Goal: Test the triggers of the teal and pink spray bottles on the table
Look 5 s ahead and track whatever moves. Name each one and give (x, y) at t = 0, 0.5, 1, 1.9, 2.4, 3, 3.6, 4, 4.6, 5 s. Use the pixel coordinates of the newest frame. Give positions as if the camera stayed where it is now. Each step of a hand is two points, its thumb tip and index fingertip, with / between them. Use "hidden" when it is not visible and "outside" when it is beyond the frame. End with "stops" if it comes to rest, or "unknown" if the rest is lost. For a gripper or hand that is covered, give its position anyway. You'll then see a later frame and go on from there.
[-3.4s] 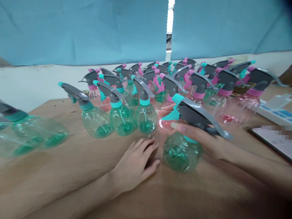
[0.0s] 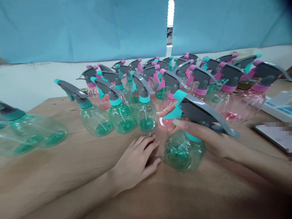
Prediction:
right hand: (173, 123)/(168, 131) (185, 120)/(177, 139) unknown

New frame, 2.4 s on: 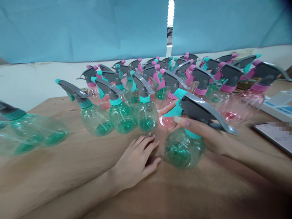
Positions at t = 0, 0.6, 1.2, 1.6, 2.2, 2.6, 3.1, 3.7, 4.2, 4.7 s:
right hand: (177, 123)/(166, 125) (184, 121)/(182, 123) (175, 120)/(167, 128) (176, 120)/(166, 123) (176, 119)/(166, 124) (174, 122)/(168, 126) (175, 123)/(171, 128) (173, 118)/(166, 113) (176, 119)/(172, 122) (175, 119)/(175, 124)

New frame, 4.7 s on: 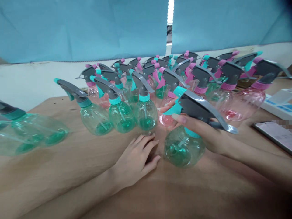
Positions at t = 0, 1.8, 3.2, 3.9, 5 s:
green spray bottle with teal trigger: (186, 139) (178, 144) (61, 137) (64, 123) (64, 123)
green spray bottle with teal trigger: (93, 115) (93, 115) (98, 118) (101, 121) (166, 152)
left hand: (158, 157)/(160, 143) (160, 164)/(157, 137) (61, 146)/(51, 134) (64, 134)/(54, 127) (180, 182)/(167, 138)
right hand: (174, 118)/(174, 123) (163, 123)/(159, 124) (52, 102)/(63, 84) (63, 101)/(69, 90) (175, 172)/(159, 125)

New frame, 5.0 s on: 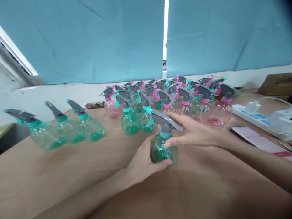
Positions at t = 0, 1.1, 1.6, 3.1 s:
green spray bottle with teal trigger: (163, 145) (174, 133) stops
left hand: (171, 162)/(162, 133) (160, 157)/(160, 141) stops
right hand: (164, 144)/(156, 122) (165, 117)/(168, 122) (167, 119)/(164, 119) (167, 119)/(161, 115)

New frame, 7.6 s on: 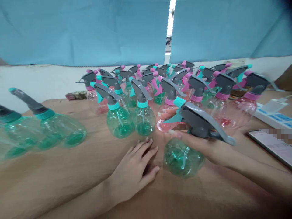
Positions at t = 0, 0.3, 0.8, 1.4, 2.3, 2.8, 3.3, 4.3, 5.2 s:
green spray bottle with teal trigger: (186, 150) (186, 150) (189, 150) (188, 149) (187, 150) (188, 150) (188, 149) (187, 149) (89, 148)
right hand: (169, 133)/(163, 113) (170, 133)/(165, 118) (175, 133)/(174, 131) (174, 130)/(165, 116) (175, 133)/(171, 127) (178, 133)/(175, 130) unknown

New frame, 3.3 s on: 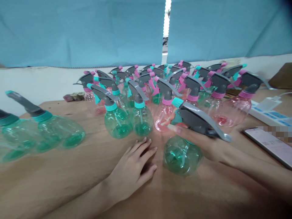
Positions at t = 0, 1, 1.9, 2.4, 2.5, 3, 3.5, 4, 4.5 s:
green spray bottle with teal trigger: (184, 149) (183, 148) (87, 150) (88, 131) (87, 130) (88, 128) stops
green spray bottle with teal trigger: (117, 119) (117, 119) (117, 119) (117, 119) (117, 119) (117, 119) (116, 123) (116, 140) (154, 179)
left hand: (154, 166)/(157, 150) (153, 168)/(155, 152) (64, 187)/(75, 173) (65, 190)/(76, 175) (66, 190)/(77, 175) (67, 189)/(77, 174) (64, 197)/(74, 180) (98, 186)/(91, 160) (162, 207)/(148, 156)

